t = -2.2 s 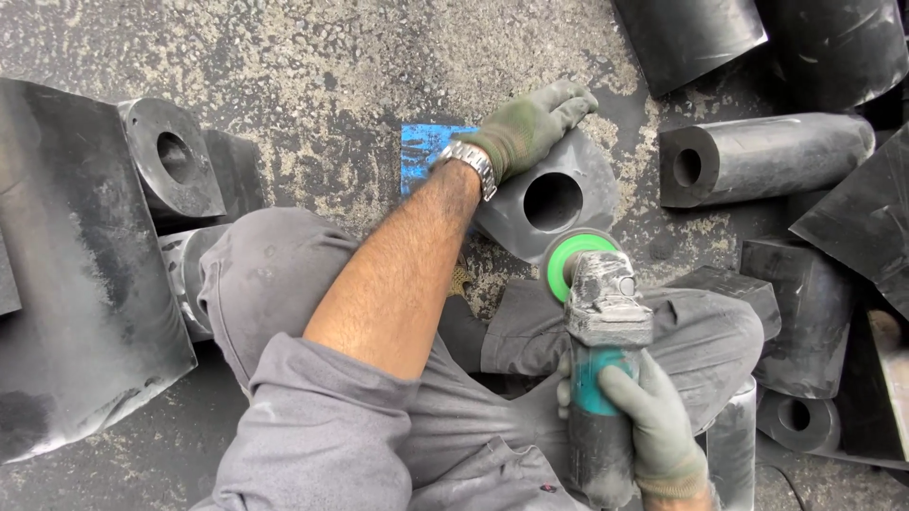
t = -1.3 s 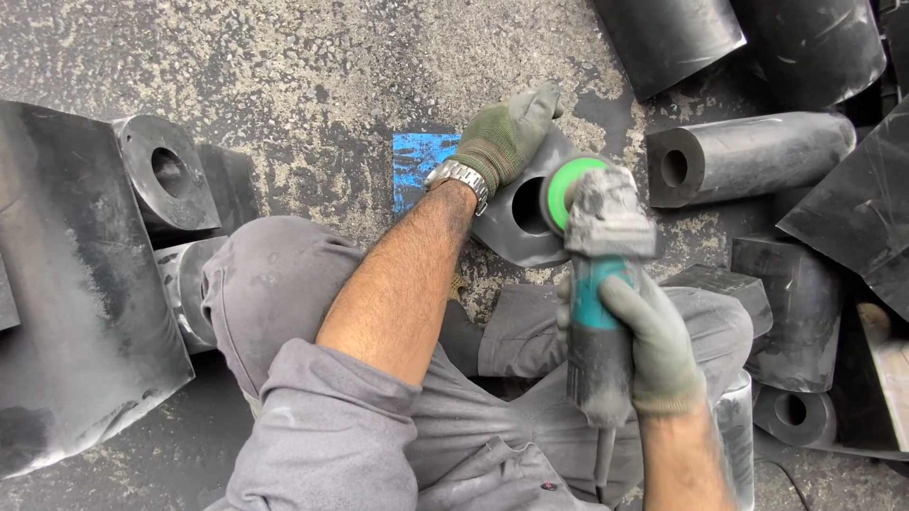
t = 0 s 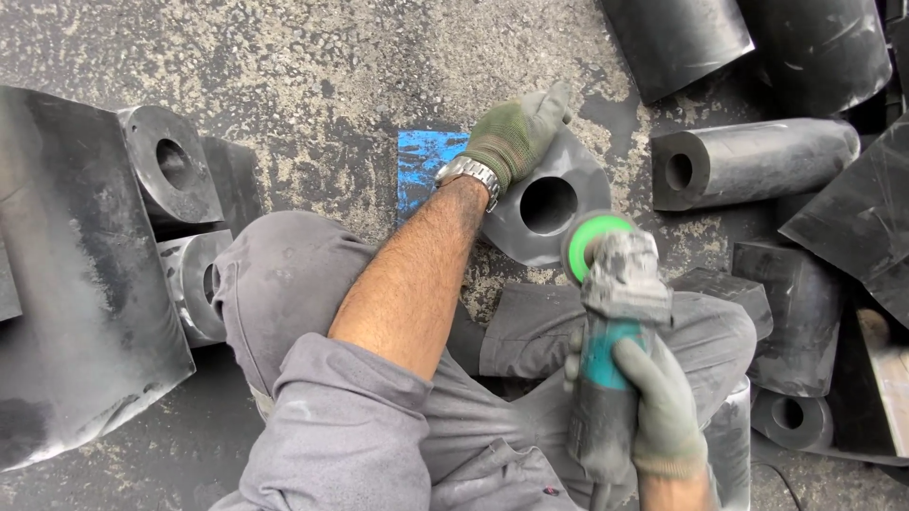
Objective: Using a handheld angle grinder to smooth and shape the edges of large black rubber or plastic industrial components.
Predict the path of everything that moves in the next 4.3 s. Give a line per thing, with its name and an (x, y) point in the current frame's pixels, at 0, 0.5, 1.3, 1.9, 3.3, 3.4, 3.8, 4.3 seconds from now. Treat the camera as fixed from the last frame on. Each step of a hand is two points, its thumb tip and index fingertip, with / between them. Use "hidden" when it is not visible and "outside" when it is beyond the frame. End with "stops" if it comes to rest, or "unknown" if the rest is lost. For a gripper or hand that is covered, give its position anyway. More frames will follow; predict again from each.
teal angle grinder with green disc: (615, 335) (628, 355) (578, 361) (583, 364) (623, 347) (608, 342) (554, 309) (632, 363)
black rubber block with round bore: (547, 199) (545, 199) (546, 198) (548, 197) (548, 197) (548, 199) (558, 184) (553, 193)
left hand: (561, 85)/(558, 120) (563, 87)/(554, 118) (568, 90)/(553, 114) (569, 90)/(551, 115) (563, 88)/(558, 128) (562, 109)/(557, 127) (562, 97)/(558, 101) (556, 162)/(549, 117)
right hand: (627, 334)/(597, 313) (647, 364)/(612, 332) (585, 359)/(559, 347) (590, 363)/(566, 347) (628, 339)/(596, 331) (613, 335)/(582, 331) (556, 307)/(533, 301) (646, 362)/(609, 347)

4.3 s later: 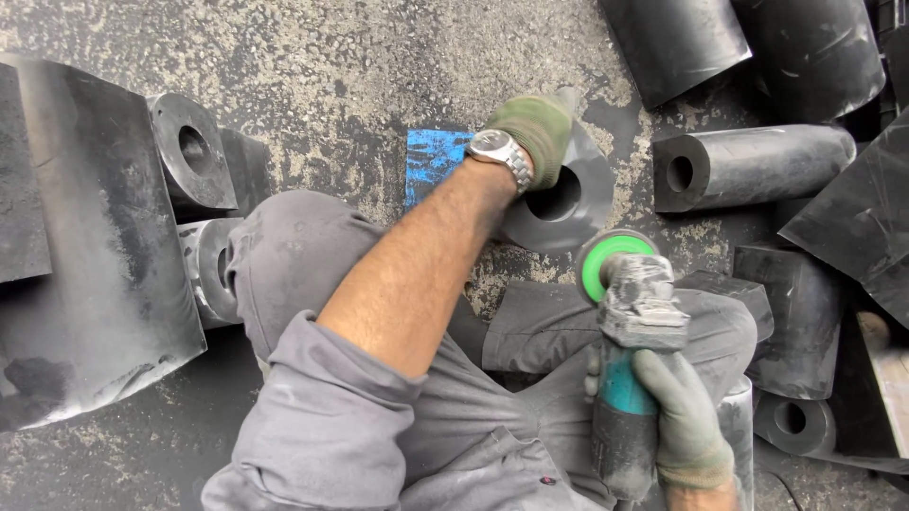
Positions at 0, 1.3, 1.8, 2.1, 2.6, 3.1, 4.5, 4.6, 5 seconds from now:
teal angle grinder with green disc: (632, 355) (627, 300) (627, 297) (582, 361) (587, 360) (588, 348) (593, 342) (603, 347) (592, 323)
black rubber block with round bore: (557, 187) (542, 187) (540, 187) (541, 188) (540, 186) (536, 186) (547, 184) stops
left hand: (560, 157)/(554, 112) (582, 118)/(585, 107) (581, 107)/(582, 117) (582, 110)/(577, 122) (573, 106)/(580, 116) (575, 109)/(578, 115) (574, 94)/(569, 128) (577, 93)/(574, 126) (571, 100)/(573, 119)
right hand: (646, 353)/(610, 339) (632, 303)/(599, 295) (634, 299)/(600, 292) (593, 355)/(567, 340) (595, 360)/(566, 343) (592, 349)/(563, 342) (589, 344)/(565, 340) (599, 343)/(573, 339) (593, 321)/(567, 317)

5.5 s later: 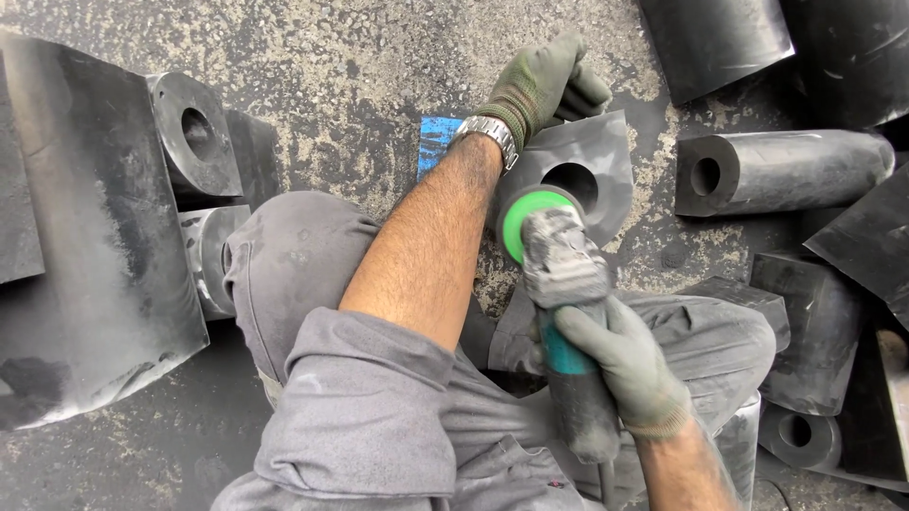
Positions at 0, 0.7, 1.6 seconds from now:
teal angle grinder with green disc: (568, 309) (676, 380) (628, 314)
black rubber block with round bore: (571, 175) (577, 187) (555, 191)
left hand: (579, 41)/(596, 94) (554, 199)/(488, 103) (570, 109)/(560, 104)
right hand: (569, 316)/(550, 308) (701, 374)/(653, 361) (637, 302)/(601, 294)

